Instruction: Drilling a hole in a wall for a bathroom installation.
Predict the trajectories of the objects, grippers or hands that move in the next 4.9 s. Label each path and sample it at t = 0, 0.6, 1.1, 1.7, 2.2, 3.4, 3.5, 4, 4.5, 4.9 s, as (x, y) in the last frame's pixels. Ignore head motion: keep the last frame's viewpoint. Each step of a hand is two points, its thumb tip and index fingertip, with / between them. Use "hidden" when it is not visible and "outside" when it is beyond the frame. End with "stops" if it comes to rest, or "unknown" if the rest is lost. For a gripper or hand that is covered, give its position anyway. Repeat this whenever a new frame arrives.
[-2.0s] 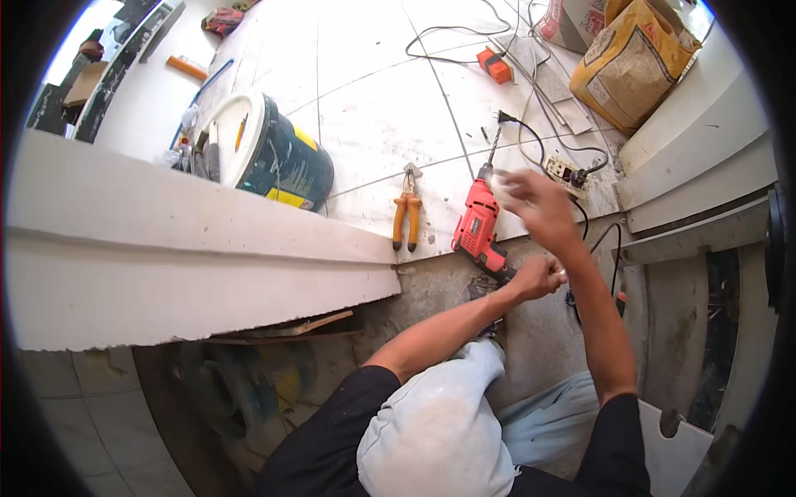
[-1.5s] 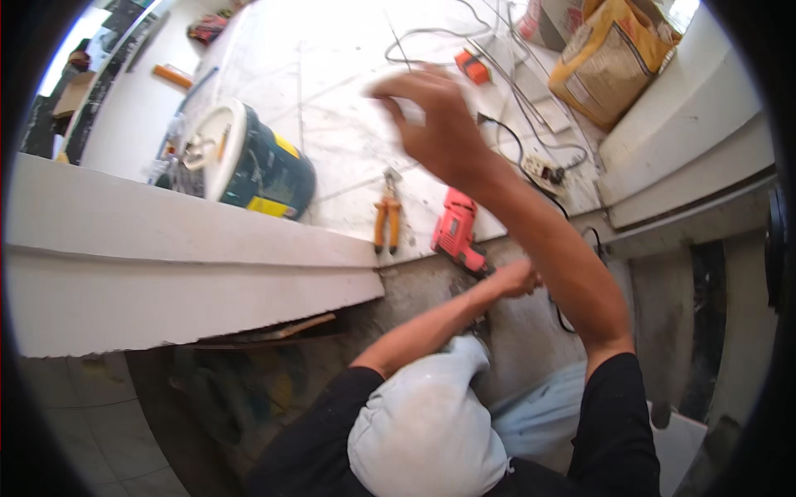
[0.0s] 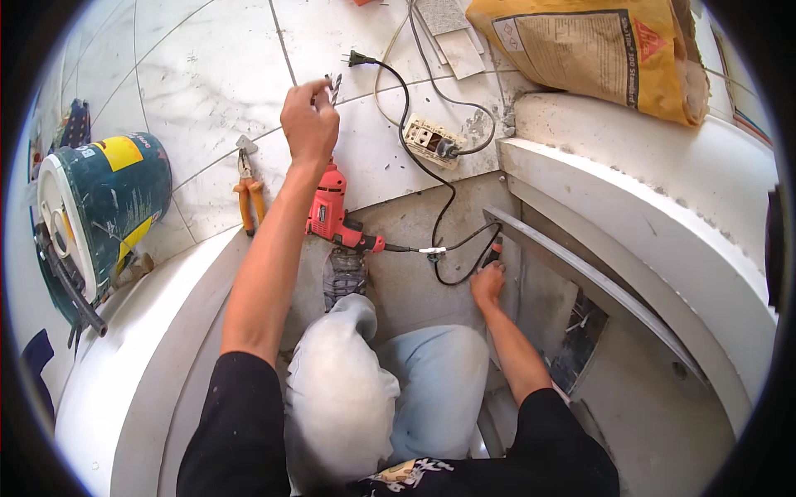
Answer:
cream power strip: (433, 142) (433, 142) (433, 142) (433, 142) (433, 142) (416, 135) (418, 107) hidden hidden hidden
black and orange utility knife: (494, 252) (480, 312) (478, 299) (486, 282) hidden hidden hidden hidden hidden hidden
metal drill bit: (333, 89) (373, 138) (409, 248) (55, 198) hidden hidden hidden hidden hidden hidden
left hand: (327, 90)/(332, 83) (376, 156)/(369, 141) (415, 246)/(397, 226) (51, 214)/(42, 204) (160, 87)/(163, 80) outside outside (131, 225)/(134, 203) unknown
right hand: (475, 270)/(492, 265) (468, 321)/(479, 321) (460, 317)/(470, 306) (441, 277)/(437, 269) (429, 201)/(426, 205) (414, 158)/(423, 122) (421, 139)/(436, 99) unknown

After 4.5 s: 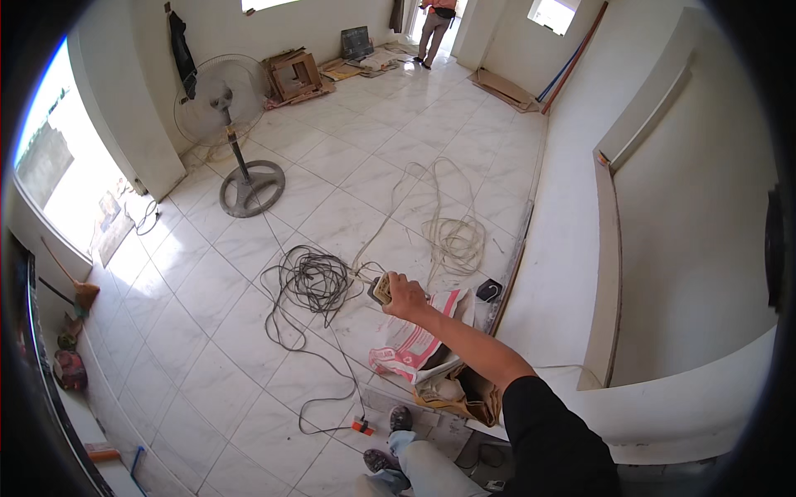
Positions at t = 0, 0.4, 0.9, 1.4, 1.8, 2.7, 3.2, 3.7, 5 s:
cream power strip: (382, 290) (374, 290) (446, 168) (404, 272) (406, 263) (422, 273) stops
white charger plug: hidden hidden hidden hidden hidden hidden (409, 300) (421, 274) hidden
left hand: outside outside (193, 316)/(196, 314) (342, 301)/(344, 300) (367, 291)/(371, 290) (395, 300)/(403, 294) (380, 311)/(388, 307) (384, 309)/(393, 305) (379, 306)/(386, 303)
right hand: (386, 305)/(392, 274) (379, 299)/(384, 279) (442, 180)/(451, 165) (402, 273)/(406, 266) (402, 263)/(406, 256) (402, 274)/(405, 269) (406, 300)/(411, 302) (424, 277)/(424, 276) (413, 272)/(414, 275)

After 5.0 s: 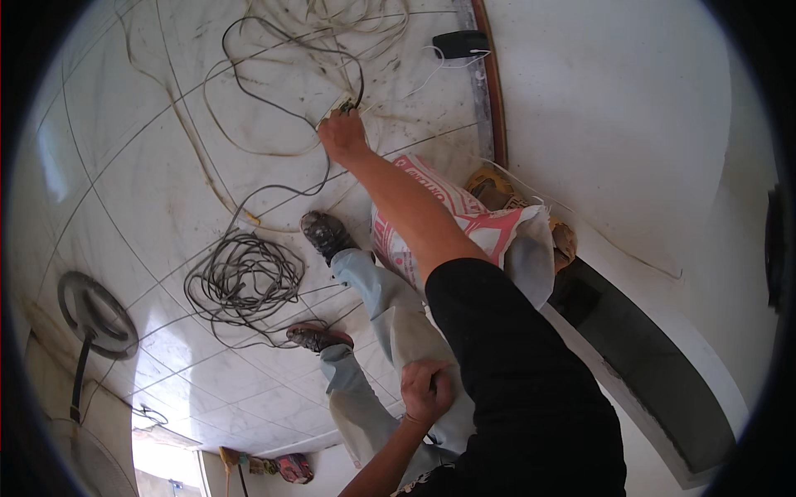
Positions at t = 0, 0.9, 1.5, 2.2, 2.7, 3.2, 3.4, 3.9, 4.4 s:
orange-handled pliers: hidden hidden (505, 287) (505, 287) (505, 287) (505, 287) (505, 287) (505, 287) (486, 285)
left hand: (441, 372)/(446, 364) (410, 381)/(420, 373) (299, 451)/(296, 438) (631, 361)/(638, 349) (617, 328)/(614, 323) (635, 294)/(631, 286) (631, 292)/(627, 288) (603, 287)/(601, 286) (483, 280)/(475, 289)
right hand: (332, 129)/(335, 128) (357, 292)/(359, 285) (409, 430)/(406, 432) (519, 379)/(515, 376) (561, 308)/(558, 307) (625, 294)/(621, 289) (625, 280)/(623, 277) (622, 271)/(620, 270) (604, 216)/(604, 213)

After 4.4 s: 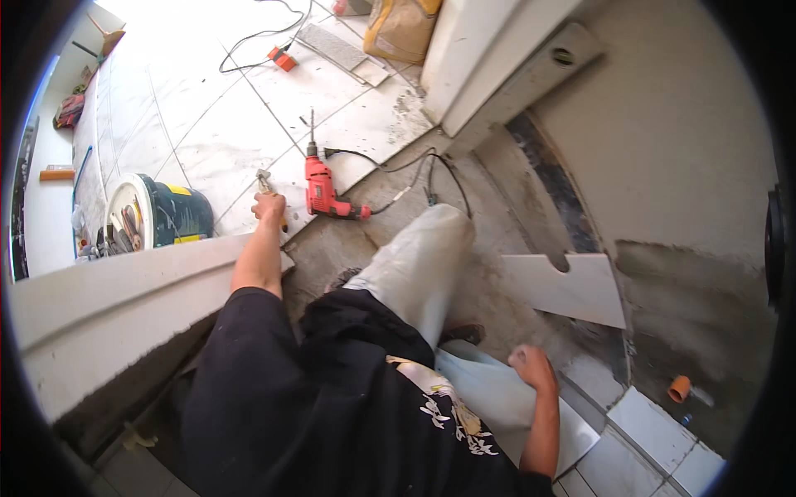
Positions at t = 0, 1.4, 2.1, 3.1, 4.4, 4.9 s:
red electric drill: (321, 189) (321, 189) (321, 189) (321, 189) (321, 189) (311, 170)
orange-handled pliers: (270, 199) (131, 201) stops
left hand: (279, 193)/(260, 194) (283, 132)/(287, 131) (353, 159)/(360, 156) (290, 79)/(278, 60) (306, 131)/(290, 133) (324, 153)/(316, 153)
right hand: (515, 357)/(517, 357) (520, 348)/(519, 352) (408, 187)/(409, 185) (328, 82)/(331, 82) (365, 211)/(366, 202) (342, 201)/(344, 177)

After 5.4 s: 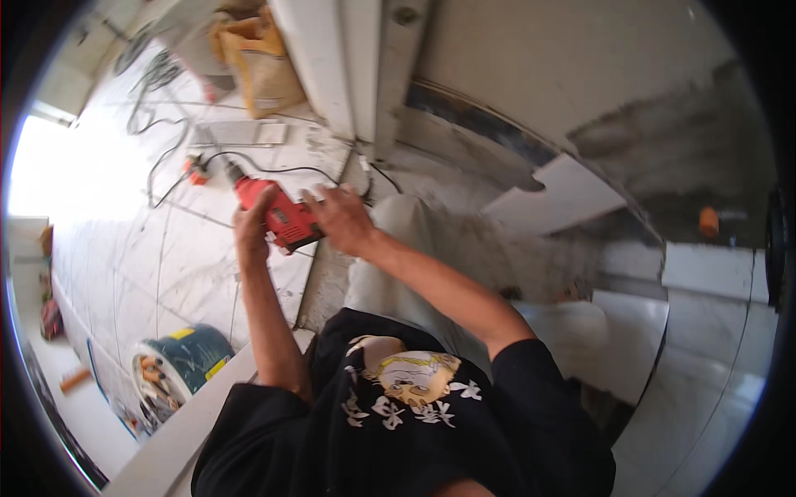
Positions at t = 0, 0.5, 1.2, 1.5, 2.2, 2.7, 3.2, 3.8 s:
red electric drill: (284, 216) (452, 218) (584, 322) (559, 317) (566, 330) (556, 329) (554, 311) (591, 328)
white notched tile: (556, 199) (556, 199) (556, 199) (556, 199) (558, 194) (549, 178) (552, 183) (551, 171)
left hand: (270, 189)/(270, 191) (312, 167)/(323, 153) (391, 214)/(404, 209) (515, 180)/(536, 173) (562, 168)/(568, 157) (551, 153)/(556, 143) (554, 150)/(559, 139) (542, 141)/(544, 134)
right hand: (327, 220)/(307, 193) (436, 299)/(433, 236) (549, 354)/(565, 317) (535, 342)/(542, 312) (540, 347)/(550, 324) (530, 350)/(538, 330) (529, 334)/(536, 313) (558, 357)/(568, 332)

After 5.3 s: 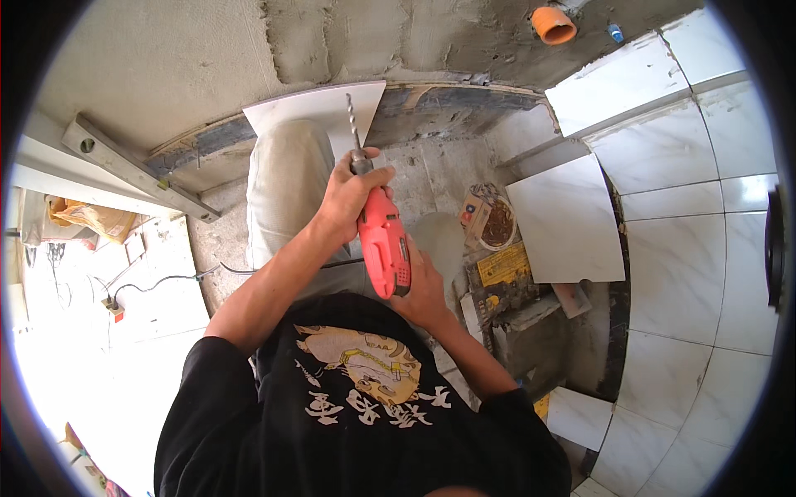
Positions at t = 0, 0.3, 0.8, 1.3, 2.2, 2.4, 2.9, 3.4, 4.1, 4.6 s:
red electric drill: (383, 239) (380, 245) (491, 232) (381, 242) (360, 244) stops
left hand: (390, 169)/(375, 156) (383, 182)/(373, 170) (501, 176)/(491, 158) (387, 187)/(386, 188) (376, 181)/(372, 195) (378, 186)/(374, 197) (377, 187)/(374, 198) (375, 188)/(372, 198) (377, 192)/(371, 204) (378, 194)/(371, 202)
right hand: (386, 286)/(410, 237) (379, 287)/(406, 240) (465, 273)/(466, 248) (373, 286)/(362, 261) (348, 297)/(337, 263) stops

